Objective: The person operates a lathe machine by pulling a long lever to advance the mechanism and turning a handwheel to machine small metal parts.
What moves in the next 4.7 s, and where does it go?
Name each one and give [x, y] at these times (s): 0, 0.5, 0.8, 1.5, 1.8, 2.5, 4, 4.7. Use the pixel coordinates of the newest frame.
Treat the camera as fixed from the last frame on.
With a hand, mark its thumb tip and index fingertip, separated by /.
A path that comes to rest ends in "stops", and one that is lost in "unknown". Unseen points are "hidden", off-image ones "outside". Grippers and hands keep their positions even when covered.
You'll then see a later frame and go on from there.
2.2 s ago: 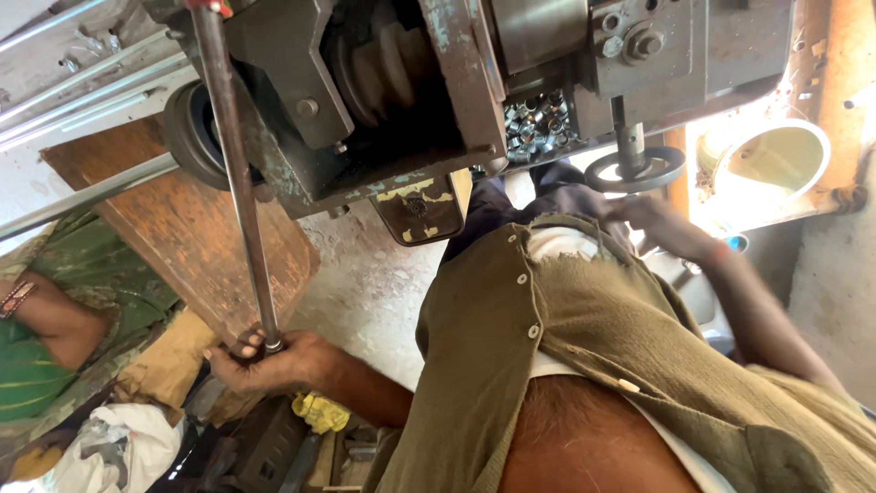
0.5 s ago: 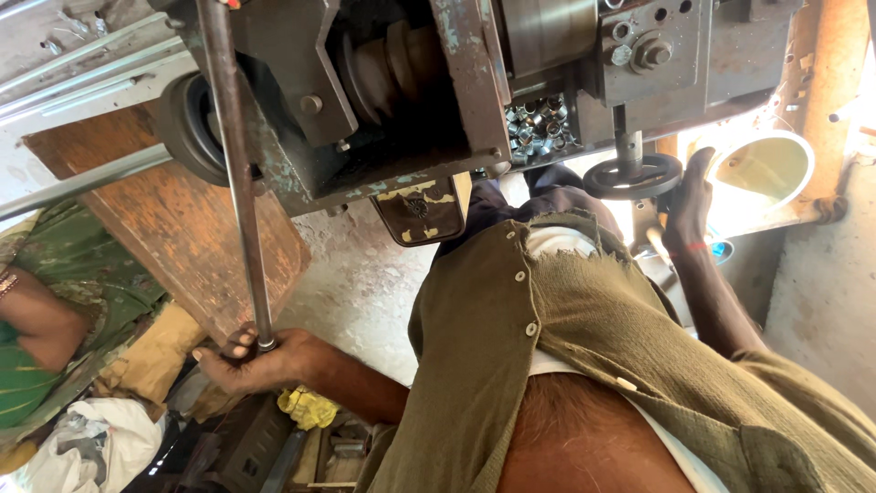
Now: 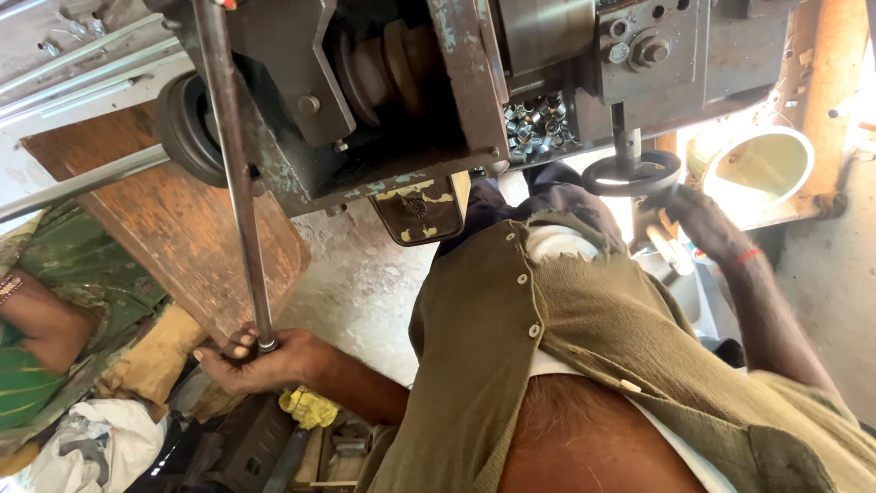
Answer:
right hand: [642, 198]/[629, 201] [596, 191]/[592, 178] [638, 182]/[638, 162] [710, 153]/[651, 168] [710, 154]/[665, 177] [597, 205]/[593, 200] [726, 150]/[666, 162] [613, 217]/[591, 226]

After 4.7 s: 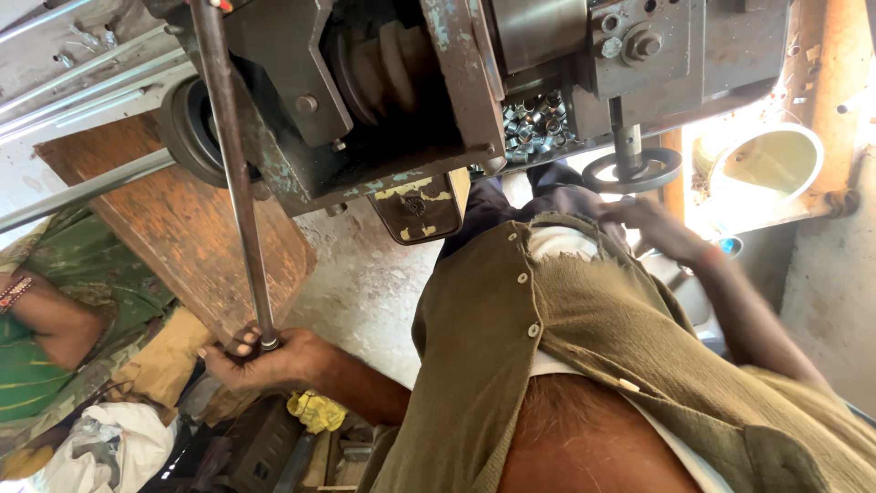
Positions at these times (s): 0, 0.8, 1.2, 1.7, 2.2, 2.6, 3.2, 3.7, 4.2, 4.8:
left hand: [208, 354]/[234, 354] [201, 353]/[224, 351] [201, 350]/[223, 349] [205, 352]/[227, 351] [206, 351]/[228, 350] [207, 359]/[224, 356] [203, 357]/[217, 351] [203, 357]/[223, 355] [206, 356]/[226, 354] [211, 358]/[232, 356]
right hand: [613, 212]/[592, 222] [612, 191]/[609, 179] [721, 153]/[656, 165] [699, 157]/[651, 172] [630, 193]/[616, 203] [608, 175]/[610, 168] [615, 191]/[604, 186] [711, 145]/[649, 161] [593, 190]/[589, 188] [627, 171]/[617, 176]

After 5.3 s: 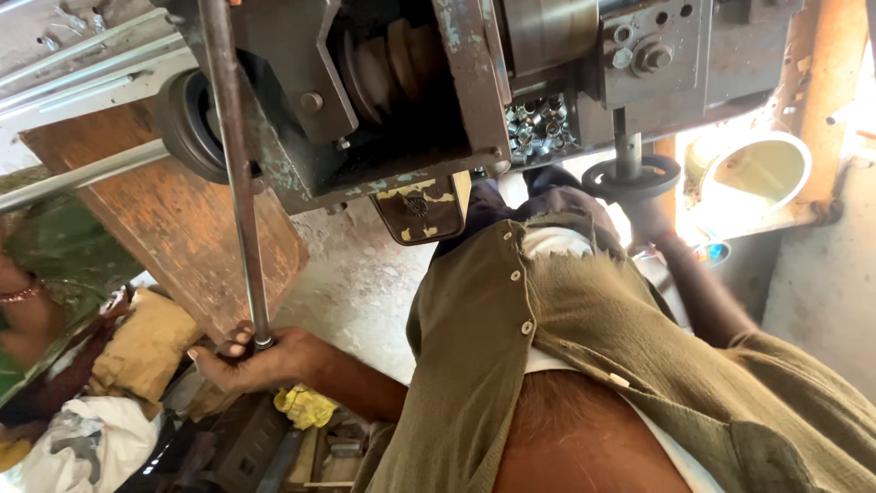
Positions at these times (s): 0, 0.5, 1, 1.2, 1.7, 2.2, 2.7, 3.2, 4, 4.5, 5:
long steel lever: [238, 167] [247, 167] [249, 167] [246, 168] [258, 171] [247, 171] [252, 168] [250, 162] [238, 164] [233, 172] [233, 160]
right hand: [633, 189]/[627, 178] [719, 155]/[653, 164] [624, 188]/[614, 188] [619, 182]/[620, 180] [627, 177]/[625, 173] [631, 195]/[629, 186] [720, 171]/[655, 176] [655, 181]/[622, 186] [613, 177]/[612, 177] [605, 186]/[606, 175] [703, 155]/[645, 177]

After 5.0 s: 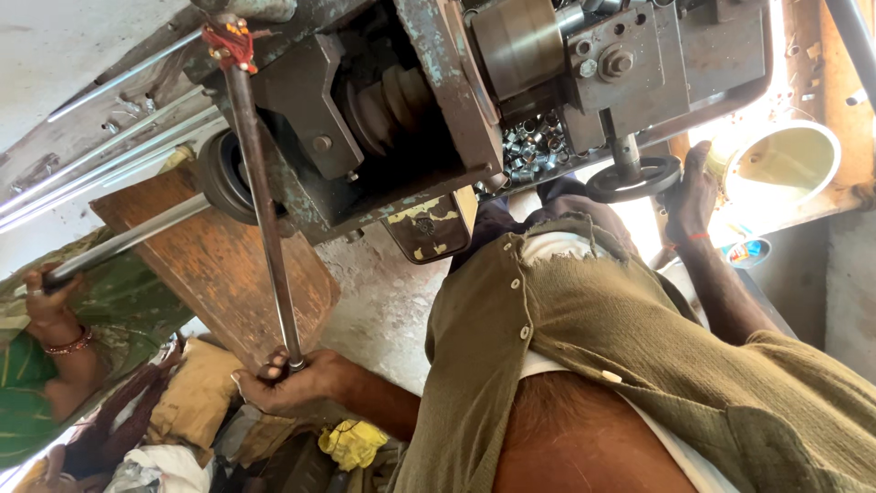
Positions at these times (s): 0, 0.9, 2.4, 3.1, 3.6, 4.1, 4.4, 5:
right hand: [708, 151]/[655, 180] [635, 213]/[617, 212] [715, 151]/[671, 191] [638, 215]/[620, 215] [597, 207]/[588, 200] [622, 202]/[607, 214] [714, 150]/[658, 172] [597, 203]/[598, 202]

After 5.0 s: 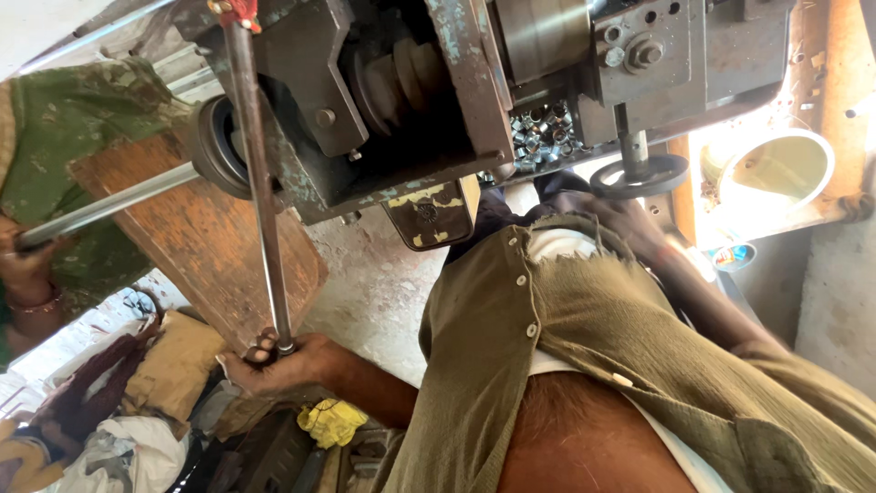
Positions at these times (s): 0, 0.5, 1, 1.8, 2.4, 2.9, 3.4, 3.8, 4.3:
right hand: [601, 193]/[601, 191] [611, 191]/[604, 187] [638, 203]/[617, 200] [722, 149]/[659, 169] [592, 196]/[590, 195] [623, 185]/[618, 182] [645, 189]/[637, 175] [690, 166]/[648, 184] [736, 150]/[669, 165]

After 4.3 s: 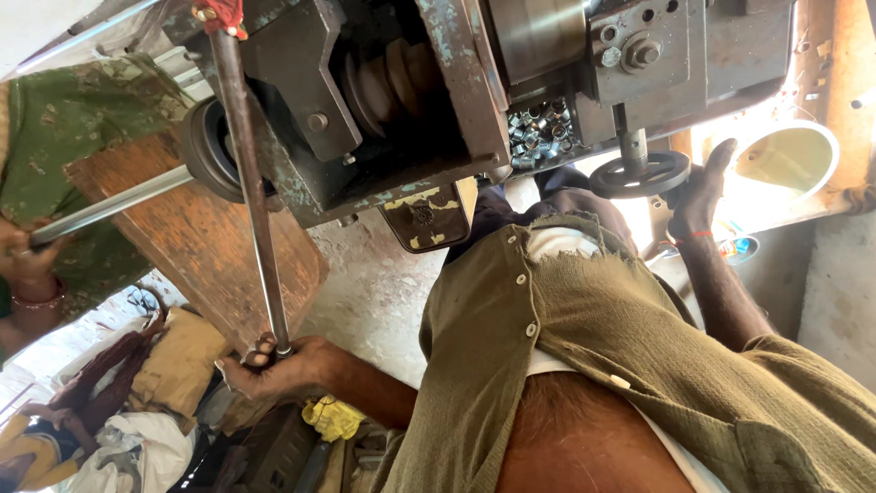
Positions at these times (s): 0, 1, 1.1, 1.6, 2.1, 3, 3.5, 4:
long steel lever: [250, 181] [260, 179] [256, 177] [252, 179] [255, 177] [288, 184] [285, 220] [276, 199]
black lathe handwheel: [639, 174] [645, 173] [645, 174] [643, 172] [647, 172] [650, 174] [619, 150] [627, 174]
left hand: [223, 364]/[237, 359] [231, 362]/[245, 357] [228, 364]/[246, 360] [226, 363]/[241, 358] [227, 365]/[240, 359] [241, 331]/[256, 338] [280, 324]/[282, 321] [346, 283]/[312, 265]
right hand: [743, 150]/[673, 164] [629, 182]/[635, 178] [604, 195]/[604, 196] [613, 206]/[620, 193] [731, 139]/[665, 162] [632, 202]/[620, 202] [583, 204]/[575, 183] [627, 199]/[629, 188]

